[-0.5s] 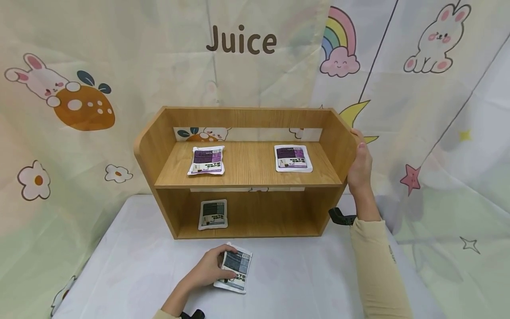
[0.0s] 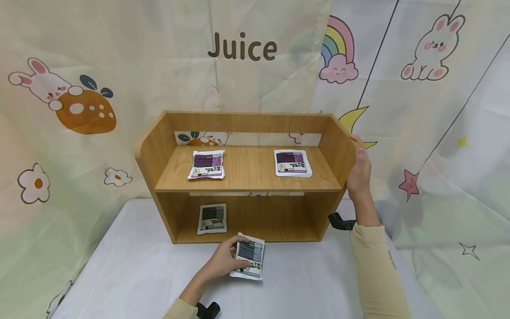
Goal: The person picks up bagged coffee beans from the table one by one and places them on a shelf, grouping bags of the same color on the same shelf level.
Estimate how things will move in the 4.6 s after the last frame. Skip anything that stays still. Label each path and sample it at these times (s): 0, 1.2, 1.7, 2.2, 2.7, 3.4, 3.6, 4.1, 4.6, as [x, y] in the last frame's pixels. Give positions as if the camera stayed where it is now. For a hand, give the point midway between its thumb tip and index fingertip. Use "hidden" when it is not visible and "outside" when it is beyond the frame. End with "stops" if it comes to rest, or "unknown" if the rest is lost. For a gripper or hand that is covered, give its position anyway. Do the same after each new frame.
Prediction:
green and white coffee bag: [249, 258] [278, 228] [284, 222] [286, 218] stops
left hand: [251, 254] [281, 224] [287, 217] [288, 213] [289, 212] [290, 214] [289, 215] [285, 213] [277, 227]

